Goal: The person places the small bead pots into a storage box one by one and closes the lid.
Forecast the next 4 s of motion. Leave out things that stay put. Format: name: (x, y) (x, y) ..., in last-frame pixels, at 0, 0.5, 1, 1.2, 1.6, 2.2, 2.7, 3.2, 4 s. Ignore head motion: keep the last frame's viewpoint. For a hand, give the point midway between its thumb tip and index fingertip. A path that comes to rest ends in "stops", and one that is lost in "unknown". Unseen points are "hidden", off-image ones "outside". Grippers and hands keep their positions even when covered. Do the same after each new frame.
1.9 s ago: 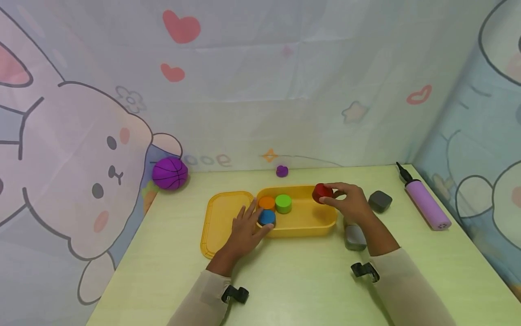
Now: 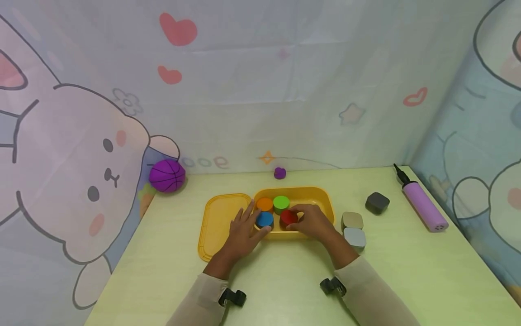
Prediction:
right hand: (284, 217) (286, 215) (286, 214) (287, 213) (287, 208) (314, 201) (347, 196) (368, 199) (370, 201)

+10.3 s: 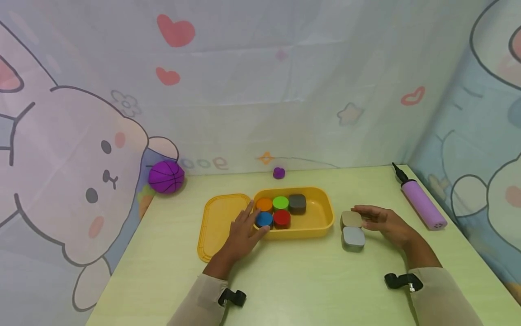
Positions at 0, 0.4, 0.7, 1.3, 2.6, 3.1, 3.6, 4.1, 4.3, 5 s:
beige square bead pot: (351, 219) (351, 220) (352, 219) (352, 218) (356, 205) (348, 197) (327, 201) (312, 208) (307, 214) (305, 218)
right hand: (351, 213) (350, 215) (349, 215) (349, 213) (353, 201) (346, 192) (326, 195) (311, 202) (306, 206) (303, 210)

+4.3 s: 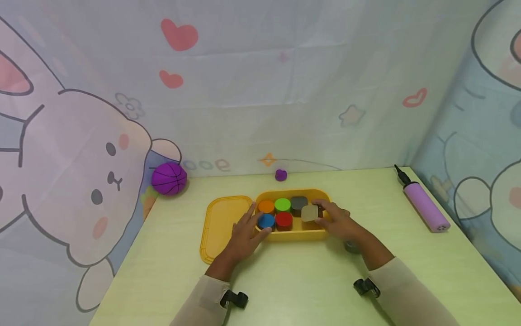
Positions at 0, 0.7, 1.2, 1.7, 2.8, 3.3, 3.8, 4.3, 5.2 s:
light grey square bead pot: (352, 246) (352, 246) (352, 246) (352, 246) (352, 246) (352, 246) (352, 246) (354, 240) (356, 235)
right hand: (308, 208) (305, 212) (304, 212) (305, 210) (321, 208) (332, 212) (345, 221) (349, 233) (351, 230)

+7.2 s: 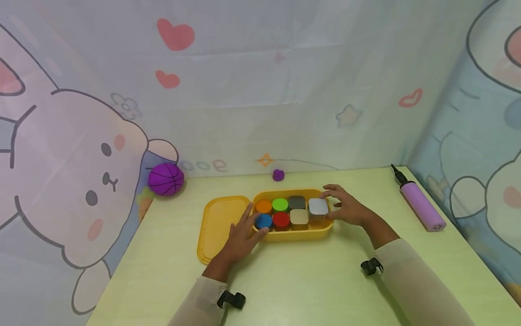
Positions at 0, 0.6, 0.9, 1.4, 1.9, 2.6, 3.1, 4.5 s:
right hand: (316, 205) (314, 209) (313, 209) (310, 201) (304, 197) (280, 223) (267, 245) (244, 250)

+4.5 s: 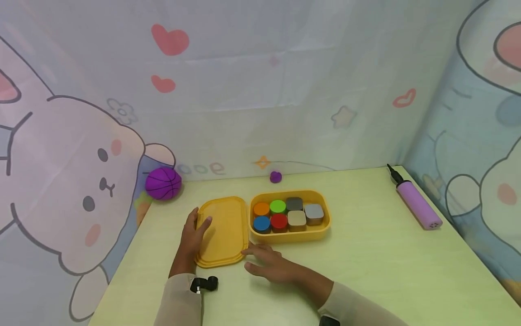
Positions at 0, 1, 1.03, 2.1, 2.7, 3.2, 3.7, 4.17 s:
yellow storage box lid: (222, 231) (226, 206) (228, 205) (271, 197) (289, 195) (293, 187) (294, 185) (290, 193)
left hand: (206, 208) (198, 193) (200, 192) (247, 193) (248, 175) (248, 174) (257, 189) (260, 203)
right hand: (243, 252) (248, 225) (250, 222) (296, 201) (319, 194) (323, 180) (324, 181) (316, 193)

